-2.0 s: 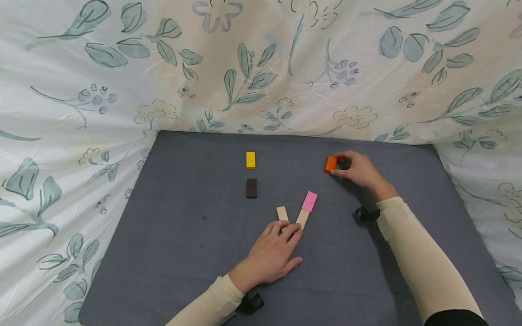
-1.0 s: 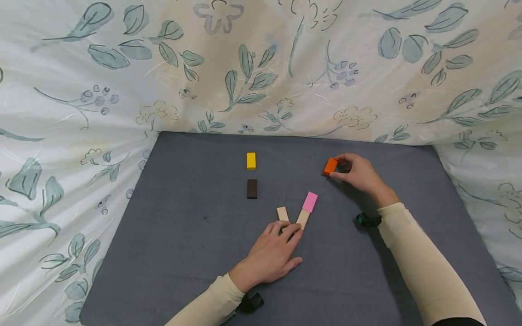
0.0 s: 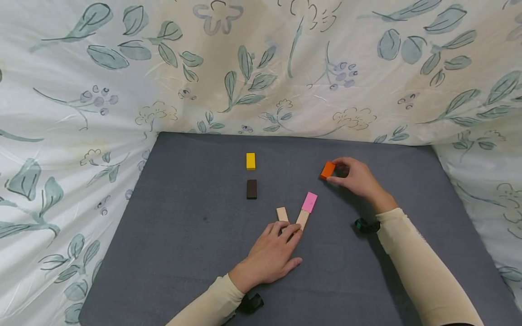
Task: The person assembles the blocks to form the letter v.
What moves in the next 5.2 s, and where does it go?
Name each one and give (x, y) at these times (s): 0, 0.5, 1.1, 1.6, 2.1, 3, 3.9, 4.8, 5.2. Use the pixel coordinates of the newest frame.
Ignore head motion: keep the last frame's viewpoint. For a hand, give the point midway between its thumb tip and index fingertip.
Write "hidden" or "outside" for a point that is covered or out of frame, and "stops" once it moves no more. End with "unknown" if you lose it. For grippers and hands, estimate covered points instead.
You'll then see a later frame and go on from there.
orange block: (327, 170) (327, 172) (324, 172) (323, 173) (322, 176) (320, 179) (318, 182) stops
right hand: (333, 171) (332, 172) (330, 173) (329, 175) (328, 177) (324, 181) (323, 184) stops

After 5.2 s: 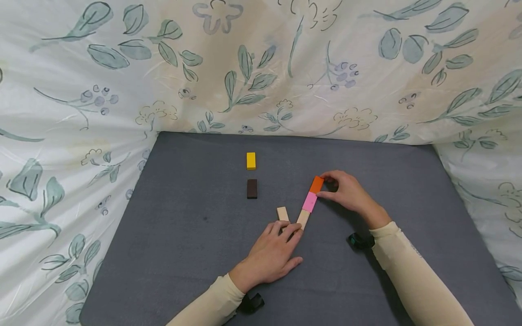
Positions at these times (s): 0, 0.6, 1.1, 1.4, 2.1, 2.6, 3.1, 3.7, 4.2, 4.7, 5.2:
right hand: (321, 187) (322, 185) (322, 183) (323, 182) (332, 180) (331, 191) (317, 213) (302, 233) (293, 242) stops

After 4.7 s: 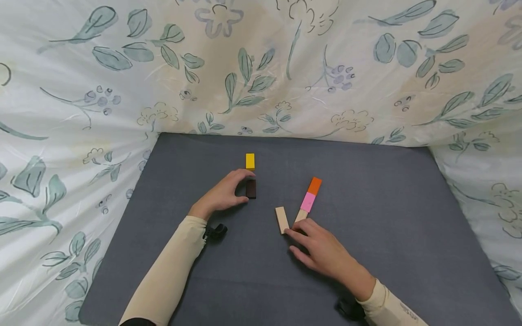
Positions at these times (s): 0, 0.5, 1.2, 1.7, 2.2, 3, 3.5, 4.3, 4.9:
dark brown block: (251, 189) (251, 189) (251, 188) (252, 188) (254, 188) (258, 188) (261, 188) (267, 189) (270, 190)
left hand: (253, 188) (253, 188) (253, 188) (254, 188) (256, 188) (259, 188) (262, 188) (269, 189) (272, 190)

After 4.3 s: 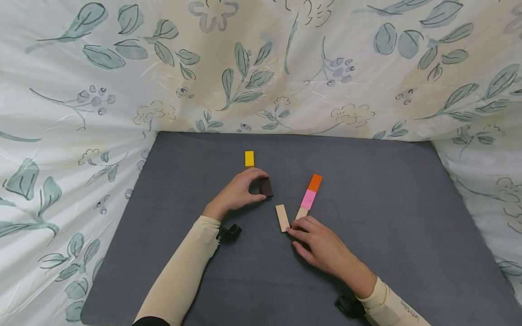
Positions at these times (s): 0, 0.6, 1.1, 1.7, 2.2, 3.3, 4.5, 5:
dark brown block: (266, 187) (269, 188) (271, 189) (275, 192) stops
left hand: (268, 187) (272, 188) (274, 189) (277, 191) stops

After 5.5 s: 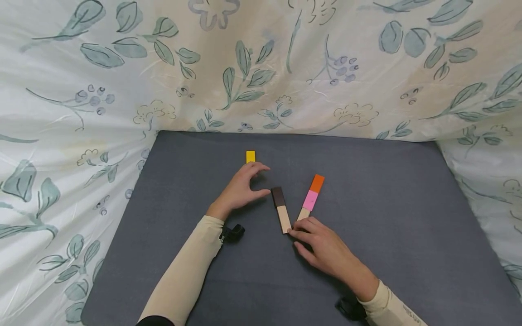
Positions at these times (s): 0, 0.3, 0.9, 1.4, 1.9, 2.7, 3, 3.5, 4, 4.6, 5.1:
left hand: (271, 181) (259, 173) (252, 168) (250, 163) (250, 158) (253, 157) (254, 158) (254, 158) (253, 158) (254, 160) (258, 159)

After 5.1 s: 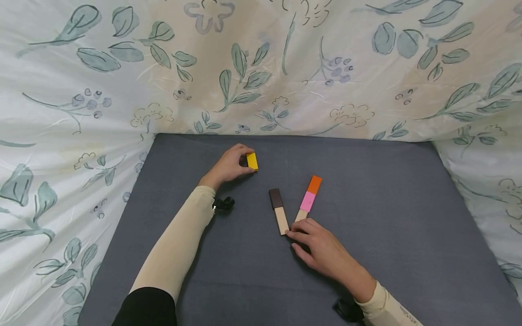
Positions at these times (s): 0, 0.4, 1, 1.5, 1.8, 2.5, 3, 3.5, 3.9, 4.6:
yellow block: (252, 162) (253, 162) (257, 164) (258, 165) (261, 166) (264, 168) (265, 169) (268, 171) (269, 173) (271, 178)
left hand: (255, 161) (257, 161) (260, 163) (262, 165) (264, 166) (267, 167) (269, 169) (271, 172) (273, 173) (275, 177)

